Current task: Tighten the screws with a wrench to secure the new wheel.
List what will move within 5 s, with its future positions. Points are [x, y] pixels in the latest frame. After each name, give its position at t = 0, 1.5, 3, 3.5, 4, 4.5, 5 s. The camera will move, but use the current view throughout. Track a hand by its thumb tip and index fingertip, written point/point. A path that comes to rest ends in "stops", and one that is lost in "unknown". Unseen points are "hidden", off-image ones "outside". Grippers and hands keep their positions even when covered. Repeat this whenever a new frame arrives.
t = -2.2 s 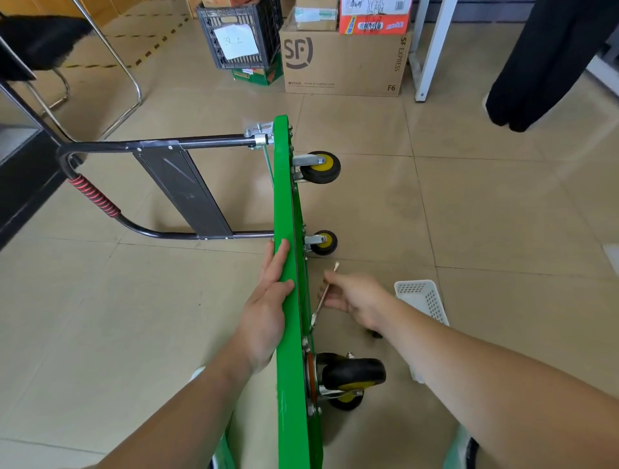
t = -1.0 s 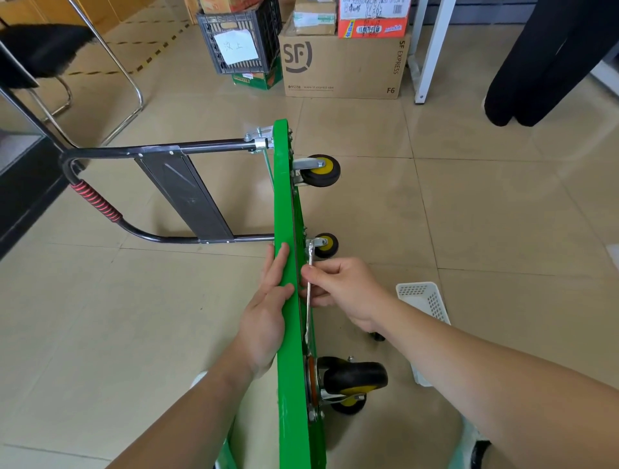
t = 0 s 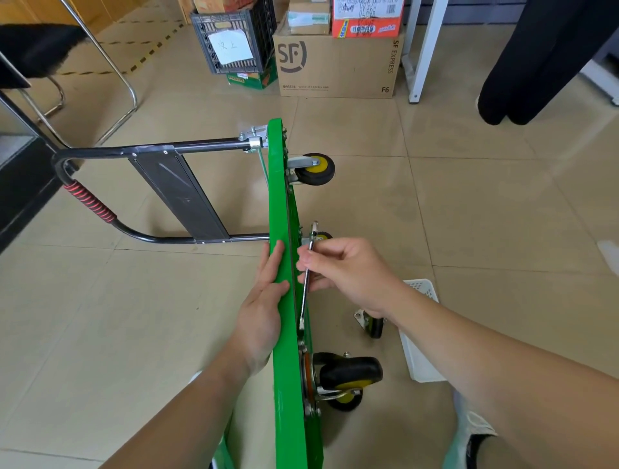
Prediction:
silver metal wrench: [308, 276] [298, 293] [311, 278] [304, 296] [296, 291] [300, 289] [302, 293]
right hand: [301, 254]/[297, 255] [291, 293]/[283, 278] [305, 261]/[302, 252] [296, 279]/[291, 270] [285, 273]/[279, 262] [289, 266]/[286, 258] [290, 265]/[292, 267]

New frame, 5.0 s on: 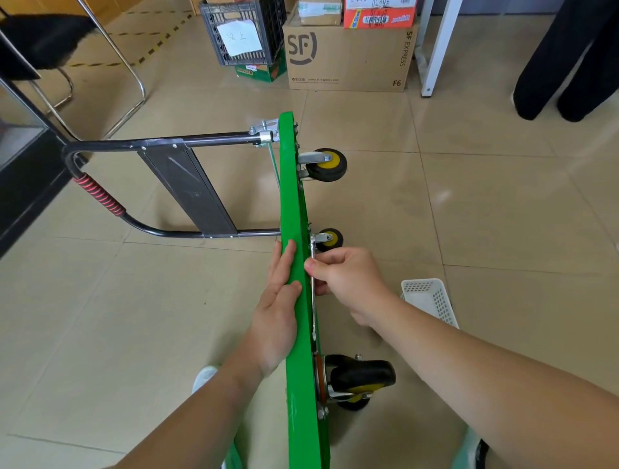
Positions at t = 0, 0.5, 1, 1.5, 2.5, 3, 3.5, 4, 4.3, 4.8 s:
silver metal wrench: [313, 293] [312, 296] [319, 276] [326, 298] [322, 303] [319, 302] [332, 283] [322, 295] stops
right hand: [302, 264]/[303, 266] [301, 266]/[303, 271] [314, 251]/[313, 258] [319, 282]/[318, 277] [317, 282]/[317, 285] [316, 281]/[316, 283] [329, 263]/[329, 263] [312, 294]/[314, 284] [309, 297]/[309, 284] [313, 292]/[314, 283]

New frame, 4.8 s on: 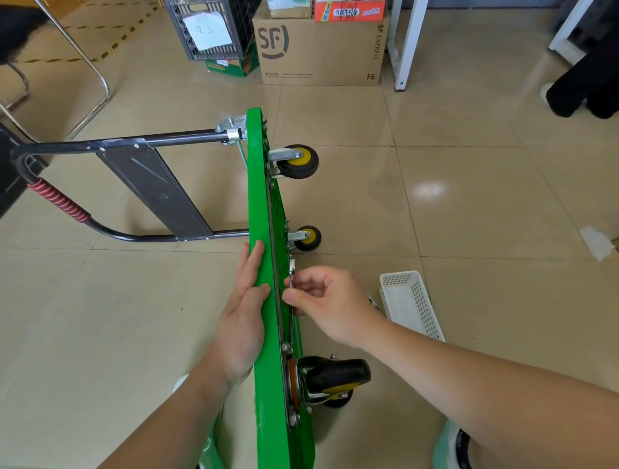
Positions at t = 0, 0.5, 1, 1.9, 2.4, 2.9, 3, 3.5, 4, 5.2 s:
silver metal wrench: [291, 298] [296, 289] [290, 296] [300, 294] [294, 297] [291, 296] [294, 299] [299, 283] [288, 294] [294, 310]
right hand: [284, 294]/[284, 284] [291, 271]/[291, 274] [282, 295]/[281, 285] [295, 275]/[296, 280] [284, 293]/[282, 282] [283, 290]/[283, 285] [286, 287]/[286, 284] [294, 264]/[293, 267] [280, 296]/[280, 286] [288, 291]/[289, 299]

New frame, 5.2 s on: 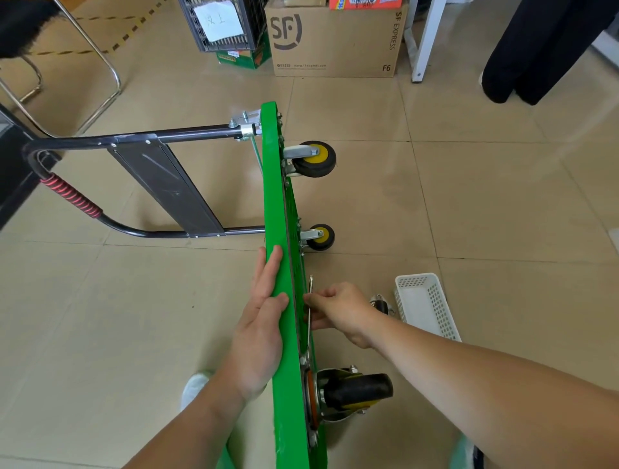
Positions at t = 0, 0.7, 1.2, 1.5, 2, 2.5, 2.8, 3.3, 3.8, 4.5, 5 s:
silver metal wrench: [309, 316] [310, 309] [312, 310] [312, 320] [335, 291] [310, 310] [304, 316] [315, 309] [327, 295] [309, 310] [301, 313]
right hand: [303, 297]/[304, 304] [300, 306]/[298, 294] [303, 304]/[304, 297] [305, 304]/[307, 311] [339, 268]/[336, 272] [302, 300]/[301, 292] [295, 321]/[292, 309] [310, 294]/[310, 293] [326, 272]/[324, 278] [300, 306]/[299, 294] [292, 315]/[291, 300]

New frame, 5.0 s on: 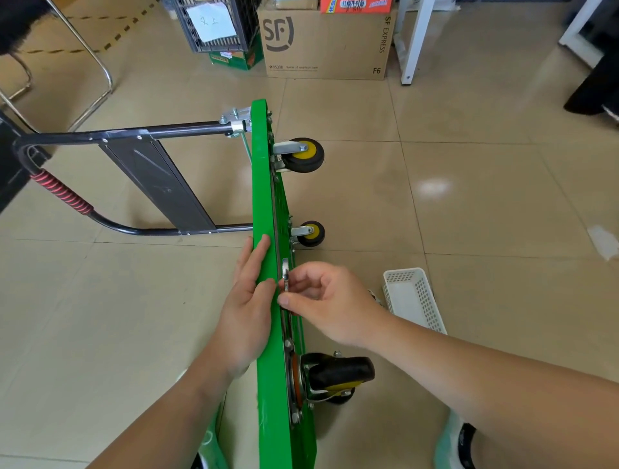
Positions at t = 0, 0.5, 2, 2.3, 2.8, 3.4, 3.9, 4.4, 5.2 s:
silver metal wrench: [287, 297] [290, 289] [299, 294] [295, 296] [293, 296] [299, 302] [296, 295] [295, 310] [295, 300]
right hand: [278, 298]/[278, 285] [281, 285]/[283, 277] [291, 291]/[289, 280] [288, 297]/[286, 284] [285, 293]/[284, 281] [290, 304]/[291, 292] [288, 290]/[288, 280] [287, 293]/[289, 298] [286, 302]/[286, 291]

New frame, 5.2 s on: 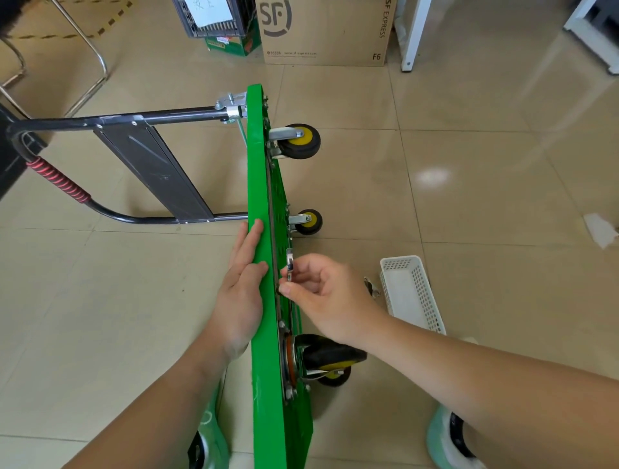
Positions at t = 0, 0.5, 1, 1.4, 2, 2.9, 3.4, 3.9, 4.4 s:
silver metal wrench: [289, 282] [285, 282] [294, 278] [287, 278] [288, 284] [289, 290] [298, 270] [302, 254] [307, 370]
left hand: [260, 263]/[262, 219] [260, 264]/[262, 218] [258, 264]/[261, 219] [258, 264]/[262, 220] [257, 265]/[261, 221] [259, 262]/[261, 218] [258, 262]/[259, 219] [263, 287]/[252, 244] [264, 347]/[255, 292]
right hand: [280, 285]/[280, 274] [278, 288]/[277, 277] [285, 272]/[286, 260] [280, 273]/[279, 264] [280, 267]/[279, 269] [281, 271]/[284, 279] [291, 251]/[294, 257] [294, 230]/[298, 230] [297, 361]/[297, 350]

